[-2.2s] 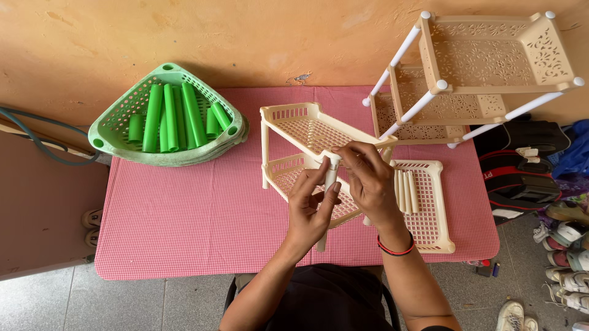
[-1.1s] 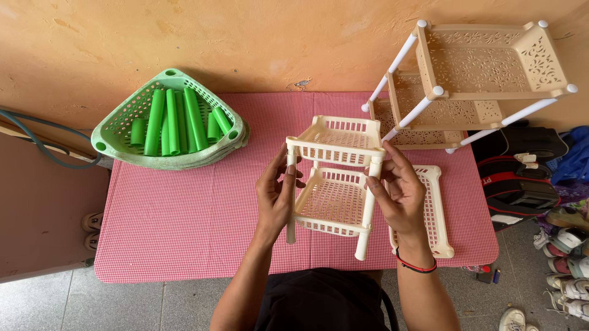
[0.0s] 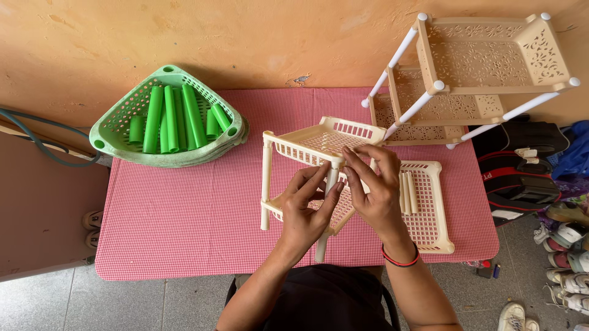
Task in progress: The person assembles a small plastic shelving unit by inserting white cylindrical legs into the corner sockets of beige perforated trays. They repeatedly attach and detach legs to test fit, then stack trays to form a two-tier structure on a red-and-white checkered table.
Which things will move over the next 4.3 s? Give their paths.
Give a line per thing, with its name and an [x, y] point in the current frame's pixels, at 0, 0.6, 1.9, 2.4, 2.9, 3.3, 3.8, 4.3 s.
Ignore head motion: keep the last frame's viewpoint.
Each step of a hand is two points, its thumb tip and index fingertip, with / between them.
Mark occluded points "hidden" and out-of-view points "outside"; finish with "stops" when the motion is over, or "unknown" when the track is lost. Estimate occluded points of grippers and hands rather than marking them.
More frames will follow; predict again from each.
cream perforated tray without legs: [325, 142] [332, 147] [314, 150] [312, 150] [314, 148] [319, 151] [324, 165] [325, 173]
cream perforated tray with four legs: [318, 204] [317, 204] [308, 166] stops
left hand: [339, 187]/[332, 163] [339, 197]/[333, 170] [263, 189]/[263, 178] [245, 180]/[245, 157] [255, 171]/[257, 154] [252, 179]/[249, 151] [277, 192]/[247, 155] [272, 198]/[247, 165]
right hand: [348, 170]/[349, 152] [344, 176]/[343, 155] [317, 180]/[322, 161] [368, 166]/[367, 149] [373, 169]/[367, 155] [394, 174]/[390, 145] [369, 193]/[389, 156] [359, 198]/[368, 177]

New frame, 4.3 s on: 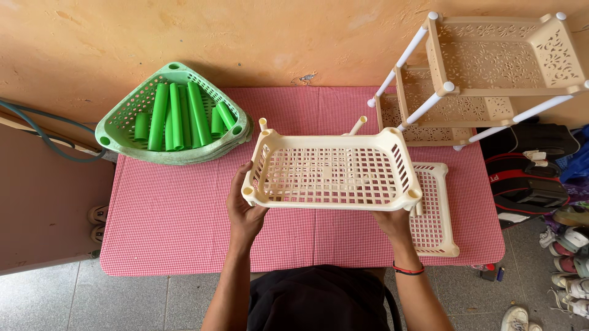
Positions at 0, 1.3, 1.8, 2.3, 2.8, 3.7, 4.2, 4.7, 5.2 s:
cream perforated tray without legs: [330, 173] [333, 192] [330, 206] [322, 197] [315, 199] [320, 198] [322, 198] [328, 201] [330, 205]
cream perforated tray with four legs: [311, 167] [315, 146] [314, 137] stops
left hand: [277, 198]/[252, 164] [280, 216]/[254, 177] [283, 228]/[260, 192] [286, 214]/[267, 187] [286, 217]/[265, 186] [286, 212]/[275, 192] [323, 222]/[306, 197] [343, 241]/[331, 195] [315, 226]/[303, 191]
right hand: [364, 199]/[373, 178] [347, 179]/[353, 164] [343, 165]/[358, 137] [393, 204]/[379, 181] [369, 204]/[368, 185] [359, 202]/[376, 181] [337, 211]/[331, 198] [348, 229]/[348, 200] [357, 231]/[361, 203]

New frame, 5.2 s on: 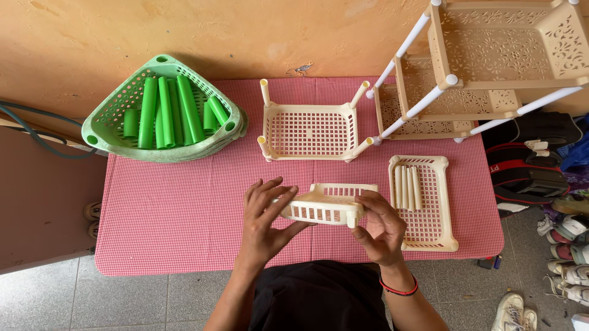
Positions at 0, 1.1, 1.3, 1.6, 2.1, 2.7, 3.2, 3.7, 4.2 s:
cream perforated tray without legs: [325, 204] [327, 194] [328, 194] [324, 194] [324, 200] [320, 195] [326, 195] [334, 195] [325, 194]
left hand: [310, 225]/[297, 190] [319, 217]/[308, 187] [323, 220]/[315, 190] [324, 221]/[320, 194] [303, 212]/[301, 197] [315, 211]/[315, 196] [323, 210]/[321, 193] [305, 213]/[283, 180] [324, 217]/[319, 190]
right hand: [354, 231]/[357, 202] [333, 216]/[347, 188] [333, 217]/[344, 192] [338, 219]/[345, 195] [362, 225]/[375, 197] [344, 215]/[347, 199] [347, 208]/[345, 198] [362, 208]/[366, 196] [330, 229]/[339, 196]

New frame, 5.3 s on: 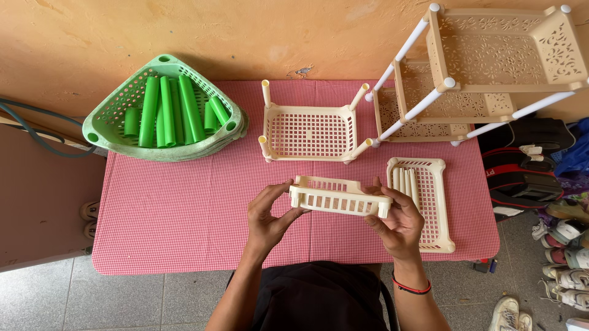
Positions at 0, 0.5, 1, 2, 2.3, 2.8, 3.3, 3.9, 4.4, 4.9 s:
cream perforated tray without legs: [337, 196] [326, 193] [319, 188] [326, 196] [326, 194] [326, 192] [332, 197] [325, 195] [325, 188] [323, 181]
left hand: [305, 211]/[293, 182] [310, 214]/[304, 188] [328, 216]/[330, 194] [289, 205]/[277, 184] [291, 207]/[271, 184] [304, 209]/[287, 190] [308, 210]/[286, 180] [294, 203]/[280, 179] [278, 195]/[269, 184] [277, 194]/[260, 178]
right hand: [367, 218]/[381, 191] [339, 217]/[351, 192] [326, 222]/[335, 193] [377, 222]/[395, 195] [366, 213]/[384, 183] [342, 209]/[348, 196] [341, 210]/[342, 194] [354, 199]/[358, 181] [359, 193]/[381, 167] [363, 196]/[380, 168]

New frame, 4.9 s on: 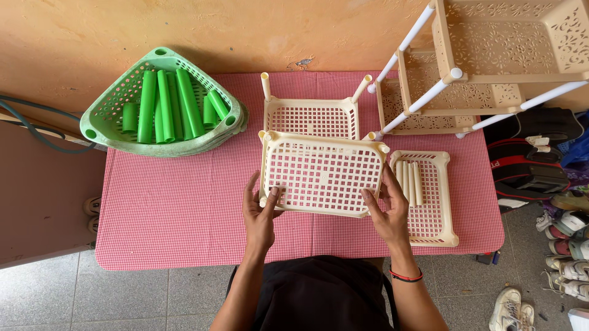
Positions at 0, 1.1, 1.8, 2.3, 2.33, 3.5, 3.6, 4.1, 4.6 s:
cream perforated tray without legs: [323, 177] [323, 187] [322, 189] [322, 188] [322, 187] [323, 199] [324, 199] [312, 196] [320, 195]
left hand: [276, 190]/[259, 174] [271, 204]/[267, 184] [288, 213]/[271, 183] [289, 216]/[270, 183] [288, 217]/[270, 183] [304, 218]/[311, 207] [309, 220]/[316, 208] [309, 223]/[307, 198] [304, 227]/[295, 191]
right hand: [364, 191]/[381, 162] [386, 197]/[379, 180] [394, 190]/[372, 182] [391, 189]/[371, 180] [391, 189]/[371, 180] [357, 221]/[353, 187] [347, 234]/[343, 195] [338, 234]/[338, 202] [357, 215]/[353, 188]

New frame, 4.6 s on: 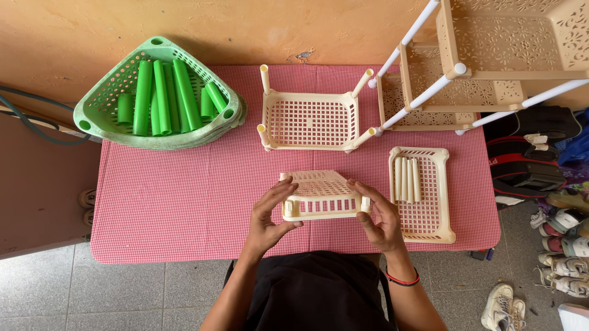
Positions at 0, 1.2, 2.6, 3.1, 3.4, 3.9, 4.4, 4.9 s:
left hand: [305, 225]/[297, 188] [318, 206]/[318, 189] [273, 193]/[273, 174] [267, 190]/[267, 170] [264, 188]/[265, 171] [251, 183]/[258, 176] [249, 182]/[267, 186] [250, 182]/[266, 184]
right hand: [359, 214]/[356, 187] [346, 218]/[347, 194] [393, 183]/[380, 171] [380, 188]/[380, 169] [382, 186]/[380, 168] [378, 190]/[369, 176] [376, 187]/[363, 185] [375, 187]/[362, 188]

